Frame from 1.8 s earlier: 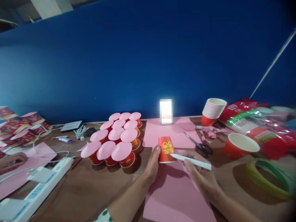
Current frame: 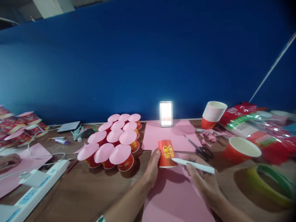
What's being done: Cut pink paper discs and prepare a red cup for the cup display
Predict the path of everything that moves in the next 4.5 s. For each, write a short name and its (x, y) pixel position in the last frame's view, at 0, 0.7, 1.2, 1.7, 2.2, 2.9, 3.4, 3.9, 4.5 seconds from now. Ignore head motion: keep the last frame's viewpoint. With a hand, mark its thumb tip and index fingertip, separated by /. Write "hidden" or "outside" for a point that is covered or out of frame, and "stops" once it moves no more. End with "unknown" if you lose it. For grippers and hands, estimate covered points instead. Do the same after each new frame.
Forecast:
right hand: (185, 163)/(180, 162) (185, 163)/(181, 160) (186, 163)/(181, 165) (187, 163)/(182, 167) (186, 164)/(182, 167) (188, 163)/(183, 163) (185, 164)/(181, 163) (184, 165)/(181, 168) (185, 165)/(182, 168)

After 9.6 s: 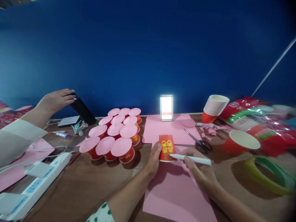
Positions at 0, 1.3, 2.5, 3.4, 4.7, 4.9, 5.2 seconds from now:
white marker pen: (191, 158) (190, 160) (194, 159) (194, 160) (197, 159) (195, 161) (194, 161)
right hand: (185, 156)/(181, 158) (184, 157)/(180, 158) (188, 155)/(185, 158) (187, 156)/(185, 161) (191, 154)/(190, 161) (188, 156)/(187, 163) (188, 156)/(186, 163)

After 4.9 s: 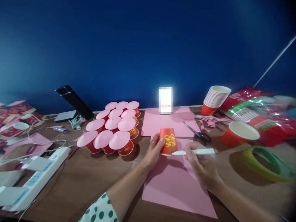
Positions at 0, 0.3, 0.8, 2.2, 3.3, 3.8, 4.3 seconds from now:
right hand: (187, 148)/(186, 155) (187, 148)/(184, 154) (186, 149)/(184, 155) (186, 148)/(185, 155) (189, 146)/(186, 151) (184, 149)/(180, 148) (185, 151)/(180, 149)

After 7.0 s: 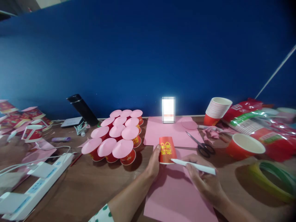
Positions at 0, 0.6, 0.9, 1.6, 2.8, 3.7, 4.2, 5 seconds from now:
white marker pen: (193, 166) (195, 166) (195, 167) (199, 160) (193, 165) (194, 166) (196, 163) (196, 166)
right hand: (186, 164)/(181, 163) (187, 164)/(182, 164) (188, 164)/(184, 166) (193, 156)/(188, 157) (187, 162)/(182, 161) (188, 164)/(183, 163) (189, 161)/(185, 163) (189, 161)/(186, 165)

